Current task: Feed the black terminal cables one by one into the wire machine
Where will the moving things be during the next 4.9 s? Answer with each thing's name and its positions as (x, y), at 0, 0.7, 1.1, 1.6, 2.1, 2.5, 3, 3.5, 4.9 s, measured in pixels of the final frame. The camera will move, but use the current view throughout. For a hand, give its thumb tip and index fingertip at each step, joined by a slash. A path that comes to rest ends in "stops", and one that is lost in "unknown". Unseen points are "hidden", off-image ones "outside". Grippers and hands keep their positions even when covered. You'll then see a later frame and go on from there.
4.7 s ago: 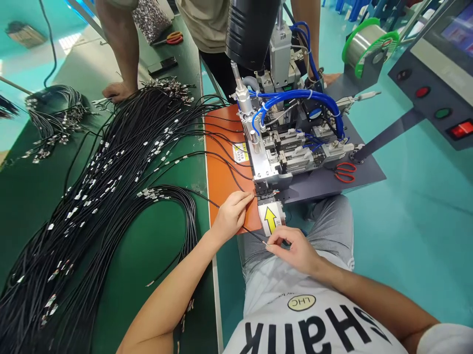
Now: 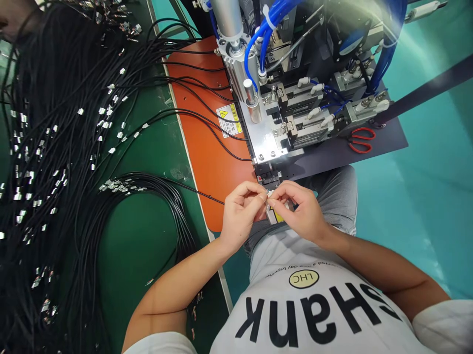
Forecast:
black terminal cable: (183, 185) (182, 188) (179, 189) (183, 188) (183, 186) (184, 186) (182, 187) (183, 187) (201, 170)
left hand: (266, 194)/(263, 197) (268, 195)/(265, 200) (269, 197)/(266, 201) (271, 198)/(267, 201) (271, 198)/(268, 199) (269, 194)/(267, 198) (271, 196)/(269, 199) (273, 197)/(270, 197) (263, 183)/(275, 174)
right hand: (273, 202)/(273, 206) (278, 198)/(272, 190) (276, 199)/(271, 197) (273, 203)/(273, 204) (274, 201)/(275, 205) (273, 201)/(275, 204) (277, 198)/(269, 193) (278, 193)/(277, 196) (282, 167)/(284, 171)

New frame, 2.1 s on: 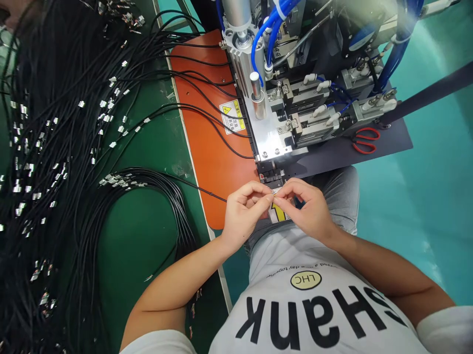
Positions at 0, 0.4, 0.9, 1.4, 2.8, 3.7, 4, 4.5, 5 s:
black terminal cable: (185, 182) (186, 181) (184, 183) (185, 183) (203, 166) stops
left hand: (274, 196)/(270, 197) (272, 192)/(270, 196) (274, 194)/(271, 197) (277, 196)/(273, 195) (266, 181)/(278, 172) stops
right hand: (277, 199)/(278, 204) (276, 199)/(277, 202) (280, 196)/(272, 191) (281, 191)/(280, 195) (285, 165)/(287, 170) stops

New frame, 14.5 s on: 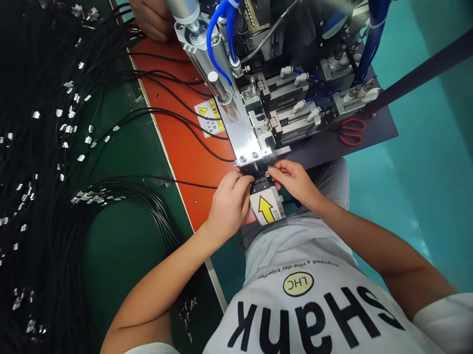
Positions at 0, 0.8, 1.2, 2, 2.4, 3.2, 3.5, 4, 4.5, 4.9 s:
black terminal cable: (176, 181) (161, 154) (121, 115) (140, 122) stops
black terminal cable: hidden hidden hidden hidden hidden hidden hidden (191, 216) (168, 203) (171, 205)
black terminal cable: hidden hidden hidden hidden hidden (167, 202) (162, 221) (190, 246) (174, 222) (177, 222)
left hand: (247, 188)/(255, 180) (214, 188)/(221, 167) (102, 156)/(114, 152) (127, 243)/(143, 239) (121, 221)/(142, 212) (121, 227)/(145, 214) (104, 219)/(127, 216) (165, 214)/(169, 216) (248, 219)/(254, 208) (257, 212)/(263, 209)
right hand: (268, 168)/(273, 177) (299, 188)/(295, 188) (311, 191)/(307, 190) unknown

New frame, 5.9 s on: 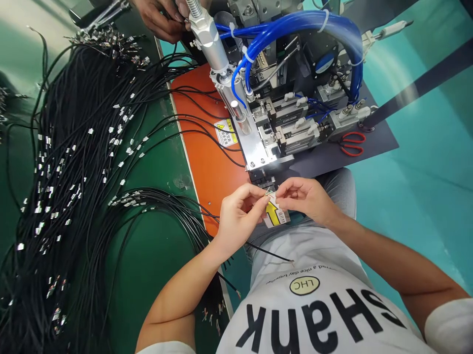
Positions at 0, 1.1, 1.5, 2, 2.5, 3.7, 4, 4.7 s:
black terminal cable: (205, 215) (203, 217) (203, 219) (202, 229) (203, 224) (201, 230) stops

